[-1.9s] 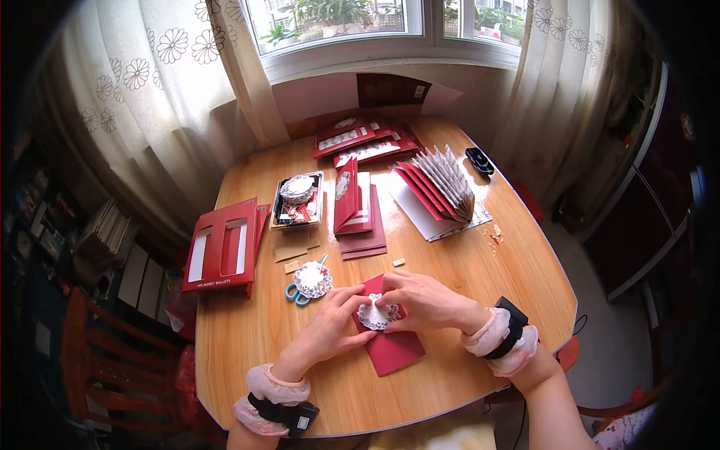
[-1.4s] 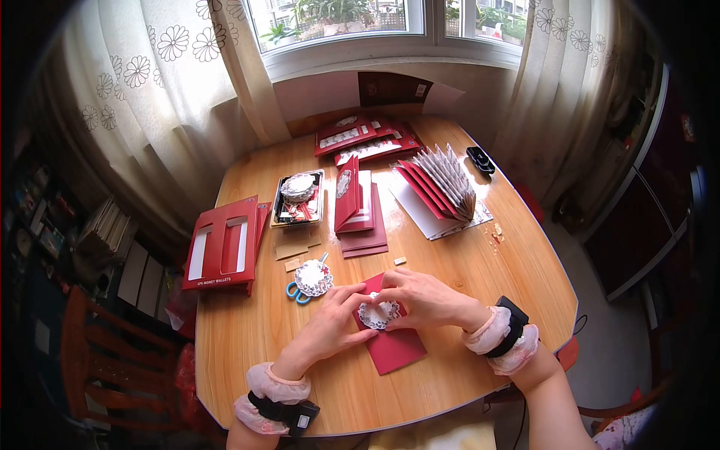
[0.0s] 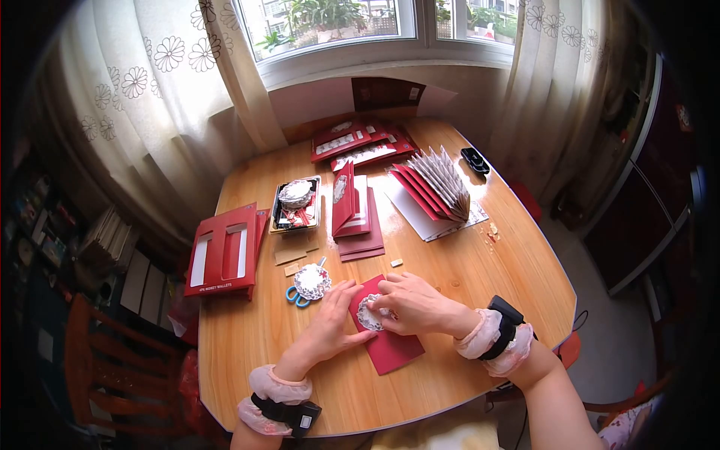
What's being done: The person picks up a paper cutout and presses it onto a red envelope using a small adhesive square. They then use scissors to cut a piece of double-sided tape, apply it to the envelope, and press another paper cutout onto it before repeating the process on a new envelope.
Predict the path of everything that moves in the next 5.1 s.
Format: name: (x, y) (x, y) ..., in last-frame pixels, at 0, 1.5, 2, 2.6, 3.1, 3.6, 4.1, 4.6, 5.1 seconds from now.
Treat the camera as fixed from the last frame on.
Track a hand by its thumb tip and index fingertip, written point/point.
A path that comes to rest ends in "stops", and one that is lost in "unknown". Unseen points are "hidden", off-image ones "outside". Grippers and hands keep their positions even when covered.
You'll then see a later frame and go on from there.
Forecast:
red envelope: (387, 333) (329, 257) (331, 255) (389, 202) (344, 198) stops
round lace paper cutout: (372, 312) (320, 246) (324, 246) (389, 186) (339, 188) stops
red envelope: (414, 196) (414, 196) (414, 196) (414, 196) (414, 196) (412, 194) (395, 200) (359, 295) (391, 325)
left hand: (372, 332)/(363, 288) (338, 289)/(334, 276) (336, 288)/(332, 273) (323, 281)/(325, 275) (292, 274)/(300, 273) (299, 275)/(311, 276) (310, 280)/(321, 279) (327, 293)/(326, 267) (350, 309)/(349, 276)
right hand: (381, 318)/(374, 307) (374, 285)/(379, 292) (378, 288)/(386, 294) (406, 232)/(404, 244) (374, 218)/(378, 232) (428, 220)/(434, 215) (446, 213)/(452, 221) (394, 305)/(405, 296) (390, 342)/(374, 339)

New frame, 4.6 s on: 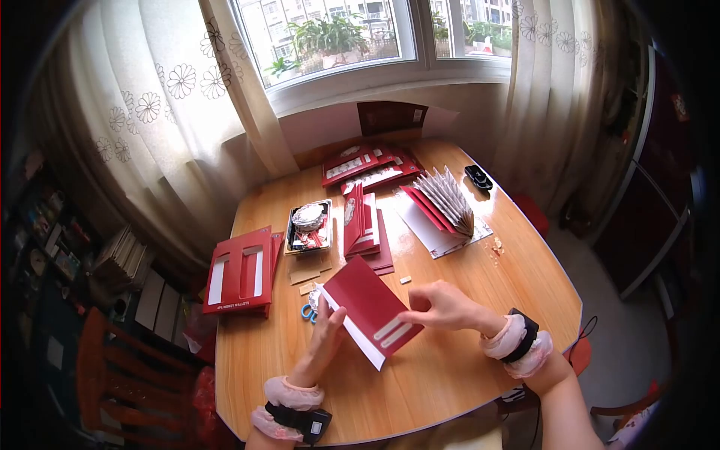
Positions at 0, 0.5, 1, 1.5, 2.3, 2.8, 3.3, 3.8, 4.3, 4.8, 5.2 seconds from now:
red envelope: (369, 308) (400, 334) (401, 323) (389, 344) (395, 351) stops
round lace paper cutout: (318, 298) (318, 298) (318, 298) (318, 298) (328, 298) (327, 292) (356, 279) (364, 273) stops
blue-handled scissors: (309, 312) (309, 312) (309, 312) (309, 312) (309, 312) (309, 312) (309, 312) (323, 301) (325, 305) (379, 299) (385, 299)
left hand: (340, 308)/(339, 285) (361, 322)/(361, 293) (369, 319)/(362, 310) (365, 316)/(356, 309) (330, 306)/(306, 296) (331, 307)/(313, 289) (357, 293)/(348, 277) (319, 297)/(311, 290) (326, 311)/(318, 306) (366, 286)/(373, 290) (374, 289)/(381, 292)
right hand: (402, 318)/(413, 310) (400, 353)/(385, 351) (406, 347)/(388, 336) (416, 306)/(412, 306) (393, 355)/(379, 339) unknown

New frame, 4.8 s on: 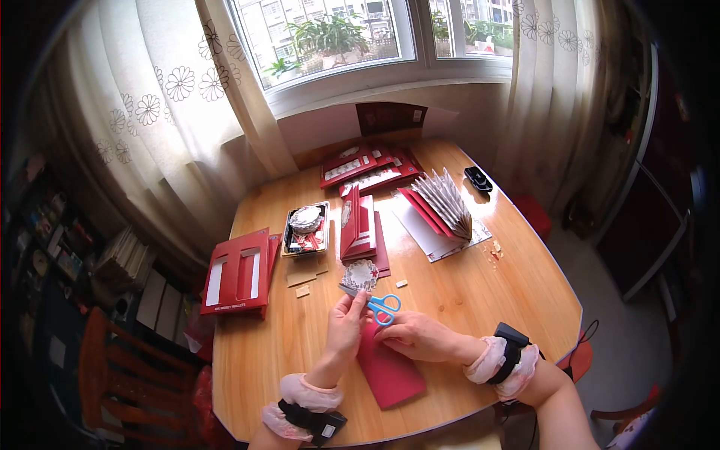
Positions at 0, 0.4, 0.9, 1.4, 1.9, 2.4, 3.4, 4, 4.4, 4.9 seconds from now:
blue-handled scissors: (374, 303) (380, 302) (409, 278) (400, 270) (397, 270) (388, 283) (394, 297) (391, 304) stops
small strip of double-sided tape: (401, 283) (401, 283) (401, 283) (401, 283) (393, 287) (386, 295) (368, 292) stops
left hand: (360, 290)/(367, 294) (369, 293)/(376, 296) (389, 304)/(381, 292) (398, 316)/(397, 310) (387, 303)/(388, 298) (381, 300)/(380, 297) (366, 296)/(365, 290) stops
right hand: (386, 347)/(380, 341) (399, 323)/(399, 315) (418, 287)/(421, 280) (407, 280)/(414, 263) (397, 286)/(408, 268) (392, 297)/(401, 278) (398, 318)/(415, 303) (396, 325)/(414, 318) (394, 328)/(415, 323) (392, 328)/(414, 327)

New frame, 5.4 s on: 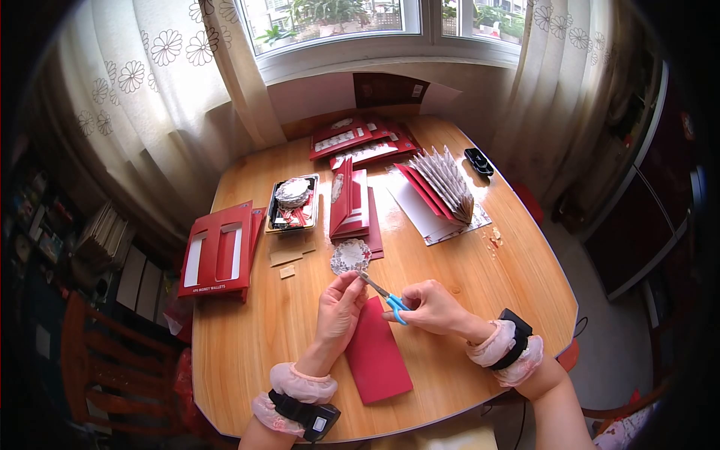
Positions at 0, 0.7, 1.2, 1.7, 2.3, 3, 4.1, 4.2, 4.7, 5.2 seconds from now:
red envelope: (377, 351) (377, 351) (377, 351) (377, 351) (377, 351) (378, 348) (376, 322) stops
blue-handled scissors: (387, 296) (385, 293) (385, 284) (385, 299) (370, 318) (380, 289) (367, 324) (371, 327) (379, 345) (376, 344)
small strip of double-sided tape: (362, 274) (363, 276) (363, 275) (357, 274) (322, 286) stops
tiny adhesive square: hidden hidden hidden hidden (345, 313) hidden hidden hidden (363, 310) (366, 309)
left hand: (357, 281)/(358, 273) (355, 282)/(356, 272) (357, 283)/(356, 270) (355, 280)/(347, 270) (322, 287)/(313, 277) (370, 346)/(378, 329) (363, 317)/(379, 324) (367, 319)/(380, 326) (380, 334)/(384, 337) (377, 336)/(382, 338)
right hand: (387, 317)/(408, 318) (388, 313)/(404, 310) (392, 306)/(407, 282) (384, 319)/(397, 287) (388, 334)/(387, 307) (391, 304)/(401, 283) (384, 329)/(395, 319) (382, 314)/(388, 309) (373, 321)/(370, 311) (375, 323)/(374, 311)

